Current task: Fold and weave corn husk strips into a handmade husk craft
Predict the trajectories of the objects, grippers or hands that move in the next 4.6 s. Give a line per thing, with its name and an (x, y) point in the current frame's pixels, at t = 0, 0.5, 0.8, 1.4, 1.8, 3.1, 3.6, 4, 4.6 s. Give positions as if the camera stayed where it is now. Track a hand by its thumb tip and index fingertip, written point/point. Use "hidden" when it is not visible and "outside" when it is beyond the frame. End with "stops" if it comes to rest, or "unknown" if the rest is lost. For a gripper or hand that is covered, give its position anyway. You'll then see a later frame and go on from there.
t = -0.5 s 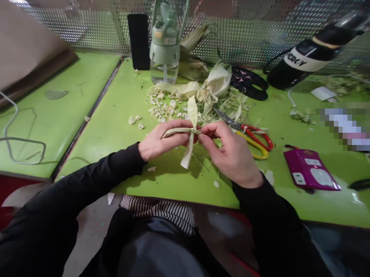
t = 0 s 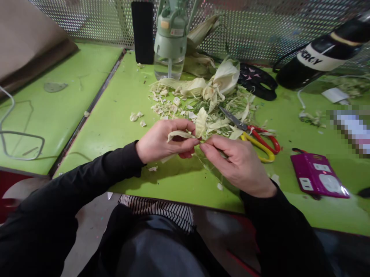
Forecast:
knotted corn husk craft: (198, 138) (199, 140) (199, 143) (198, 138) (202, 141) (207, 161) (201, 141) (203, 141) (199, 131)
left hand: (206, 144)/(194, 140) (194, 147)/(200, 137) (206, 147)/(202, 146) (198, 142)/(202, 139) (203, 143)/(203, 143) (204, 166)/(197, 169) (197, 144)/(197, 140) (200, 147)/(198, 151) (200, 139)/(200, 142)
right hand: (202, 144)/(212, 160) (202, 134)/(206, 135) (199, 137)/(207, 141) (207, 129)/(210, 134) (208, 134)/(215, 113) (198, 140)/(202, 145) (203, 138)/(203, 138) (207, 138)/(207, 140) (226, 128)/(225, 128)

